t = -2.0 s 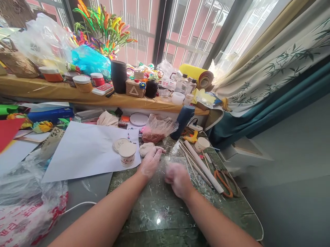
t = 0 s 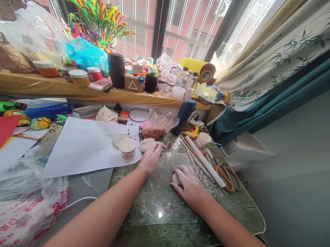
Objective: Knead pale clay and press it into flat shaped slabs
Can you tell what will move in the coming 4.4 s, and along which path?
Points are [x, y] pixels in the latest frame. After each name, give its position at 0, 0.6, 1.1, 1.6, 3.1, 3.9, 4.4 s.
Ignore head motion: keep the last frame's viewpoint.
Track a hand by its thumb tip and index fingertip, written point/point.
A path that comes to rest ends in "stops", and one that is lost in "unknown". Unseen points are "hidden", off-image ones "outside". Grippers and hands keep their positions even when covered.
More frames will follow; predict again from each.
pale clay lump: [177, 178] [200, 167] [191, 171] [181, 169] [178, 182] [177, 175] [181, 171]
right hand: [173, 183]/[171, 172] [203, 157]/[198, 160] [193, 154]/[196, 171] [178, 165]/[173, 165] [176, 186]/[170, 180] [177, 176]/[176, 164] [180, 175]/[180, 163]

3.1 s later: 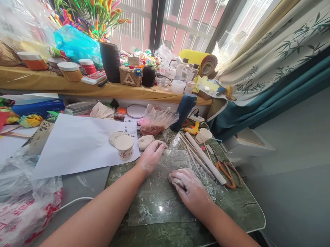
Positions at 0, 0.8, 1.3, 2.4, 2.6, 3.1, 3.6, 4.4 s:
pale clay lump: [177, 181] [177, 173] [181, 169] [198, 166] [198, 160] [184, 157] [193, 155] [165, 158]
left hand: [163, 145]/[166, 148] [164, 144]/[167, 147] [164, 145]/[167, 147] [163, 144]/[166, 148] [164, 145]/[166, 148] [164, 145]/[167, 148] [168, 151]/[169, 149] [168, 150]/[174, 155]
right hand: [176, 184]/[170, 179] [176, 174]/[175, 161] [180, 173]/[179, 161] [200, 147]/[204, 164] [199, 146]/[196, 147] [184, 147]/[181, 147] [197, 143]/[194, 144] [179, 152]/[167, 159]

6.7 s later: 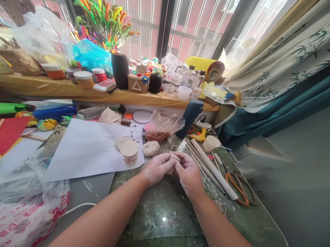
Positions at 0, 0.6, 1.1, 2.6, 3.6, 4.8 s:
pale clay lump: [172, 167] [173, 162] [177, 172] [189, 176] [178, 173] [181, 169]
left hand: [179, 162]/[178, 168] [179, 165]/[180, 165] [179, 172]/[184, 165] [189, 183]/[183, 157] [187, 187]/[183, 160] [186, 176]/[185, 161]
right hand: [173, 162]/[172, 155] [180, 161]/[173, 153] [180, 161]/[176, 177] [196, 163]/[190, 164] [188, 160]/[172, 158] [187, 154]/[179, 156]

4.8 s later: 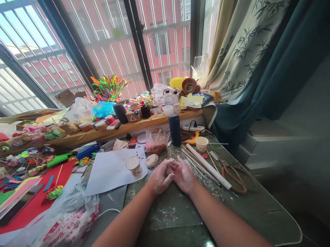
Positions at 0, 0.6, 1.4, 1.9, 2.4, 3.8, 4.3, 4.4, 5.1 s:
pale clay lump: [171, 169] [175, 171] [167, 176] [166, 178] [165, 177] [175, 177] [177, 167] [176, 163] [169, 177]
left hand: [173, 173]/[174, 162] [153, 158]/[160, 160] [158, 158]/[162, 162] stops
right hand: [175, 157]/[169, 160] [175, 160]/[179, 171] [168, 172]/[168, 166] [163, 155]/[172, 165] [160, 157]/[170, 167] [176, 182]/[172, 175] [174, 166]/[176, 164] [173, 166]/[174, 158] [171, 182]/[169, 174]

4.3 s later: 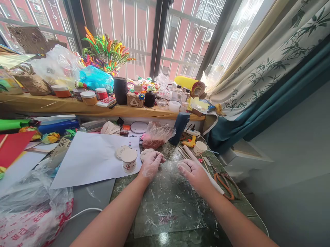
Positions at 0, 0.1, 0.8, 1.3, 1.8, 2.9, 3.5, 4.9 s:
pale clay lump: [185, 167] [186, 164] [168, 176] [184, 158] [187, 157] [170, 177] [168, 186] [170, 183]
right hand: [179, 166]/[179, 163] [180, 166]/[179, 157] [168, 182]/[166, 172] [184, 160]/[184, 155] [187, 157]/[185, 149] [170, 183]/[169, 172] [179, 190]/[177, 174] [170, 188]/[169, 172]

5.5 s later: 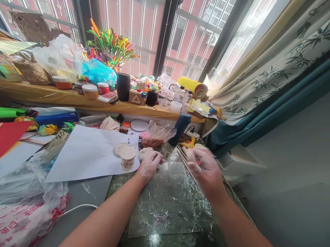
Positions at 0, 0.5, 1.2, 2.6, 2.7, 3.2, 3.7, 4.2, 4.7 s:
pale clay lump: [191, 157] [164, 177] [162, 177] [162, 177] [162, 179] [160, 178] [164, 179] stops
left hand: [161, 155]/[162, 160] [162, 155]/[162, 160] [160, 154]/[161, 159] [155, 149]/[159, 155] [154, 149]/[159, 154] [153, 148]/[158, 153] [155, 149]/[159, 155] [158, 150]/[160, 155] [158, 150]/[160, 155]
right hand: [189, 165]/[188, 155] [170, 181]/[168, 172] [164, 159]/[168, 176] [167, 151]/[173, 164] [162, 154]/[169, 166] [154, 164]/[161, 177] [165, 158]/[171, 171] [160, 192]/[160, 168] [159, 186]/[160, 172]

